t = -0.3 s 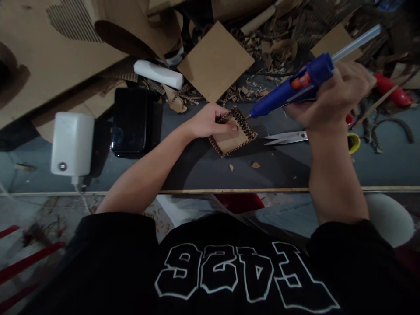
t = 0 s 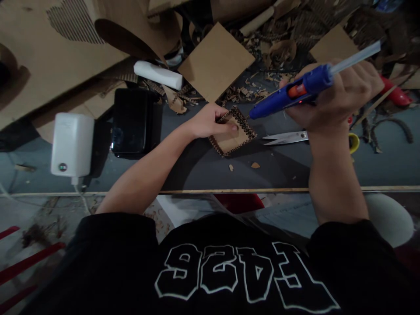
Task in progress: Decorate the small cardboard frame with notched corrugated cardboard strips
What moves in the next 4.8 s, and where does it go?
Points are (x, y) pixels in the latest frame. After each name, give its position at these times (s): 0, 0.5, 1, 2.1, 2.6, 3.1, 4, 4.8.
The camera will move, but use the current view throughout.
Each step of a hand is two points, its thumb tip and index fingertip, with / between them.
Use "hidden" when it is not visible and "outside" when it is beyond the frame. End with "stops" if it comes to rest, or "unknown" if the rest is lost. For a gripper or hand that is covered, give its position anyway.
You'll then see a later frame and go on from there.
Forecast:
blue hot glue gun: (292, 94) (302, 82) (306, 76) (290, 86) (294, 74) (295, 75) (292, 81) (290, 82)
left hand: (237, 131)/(229, 130) (238, 134)/(223, 130) (237, 134)/(226, 131) (236, 136)/(217, 130) (236, 135)/(216, 129) (236, 133)/(224, 131) (238, 133)/(227, 130) (236, 134)/(220, 131)
right hand: (274, 92)/(296, 79) (294, 68)/(316, 76) (279, 87)/(306, 82) (271, 101)/(299, 84) (267, 92)/(292, 89) (276, 93)/(297, 83) (276, 93)/(296, 84) (277, 92)/(293, 86)

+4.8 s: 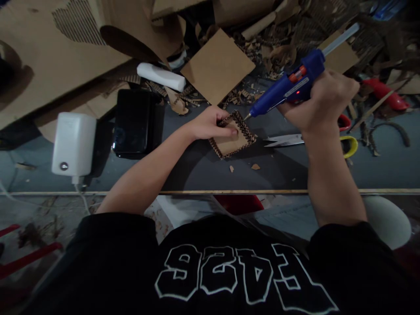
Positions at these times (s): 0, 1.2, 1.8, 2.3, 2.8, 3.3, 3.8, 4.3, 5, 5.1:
blue hot glue gun: (289, 86) (292, 85) (293, 85) (294, 83) (295, 85) (292, 87) (293, 87) (297, 89) (300, 85) (298, 86)

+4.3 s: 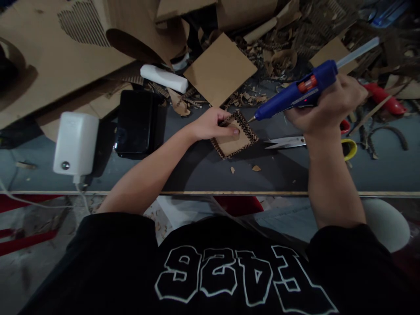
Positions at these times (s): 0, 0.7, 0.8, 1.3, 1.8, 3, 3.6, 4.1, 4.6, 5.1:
blue hot glue gun: (298, 93) (301, 88) (299, 89) (296, 92) (306, 85) (299, 90) (294, 94) (303, 90) (323, 77) (350, 58)
left hand: (237, 135)/(228, 133) (238, 137)/(224, 132) (239, 137)/(227, 133) (239, 137)/(229, 134) (237, 135)/(222, 132) (238, 136)/(228, 133) (236, 135)/(220, 131) (236, 137)/(221, 133) (238, 137)/(222, 132) (239, 137)/(225, 134)
right hand: (282, 97)/(297, 88) (282, 99)/(301, 91) (283, 98)/(300, 93) (284, 99)/(296, 89) (289, 93)/(305, 84) (283, 102)/(299, 91) (283, 100)/(294, 100) (283, 96)/(298, 86) unknown

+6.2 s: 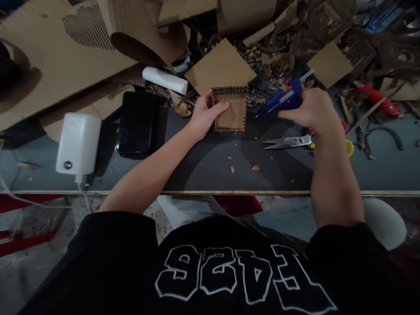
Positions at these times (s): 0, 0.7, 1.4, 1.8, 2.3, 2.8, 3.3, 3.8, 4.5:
blue hot glue gun: (282, 99) (281, 97) (304, 106) stops
small cardboard frame with corrugated trim: (230, 109) (227, 108) (227, 105) (228, 104) (235, 127) (238, 135) (239, 131) (242, 134) (244, 132)
left hand: (231, 104)/(227, 94) (222, 96)/(219, 97) (223, 97)/(221, 95) (225, 94)/(220, 88) (239, 115)/(236, 111) (244, 126)/(245, 112) (243, 124)/(241, 113) (239, 128)/(234, 120) (242, 128)/(238, 115)
right hand: (278, 116)/(294, 107) (279, 111)/(289, 97) (240, 127)/(239, 116) (244, 118)/(237, 119) (247, 116)/(244, 100) (249, 119)/(245, 119) (252, 117)/(251, 116) (247, 118)/(245, 116) (244, 120)/(241, 115)

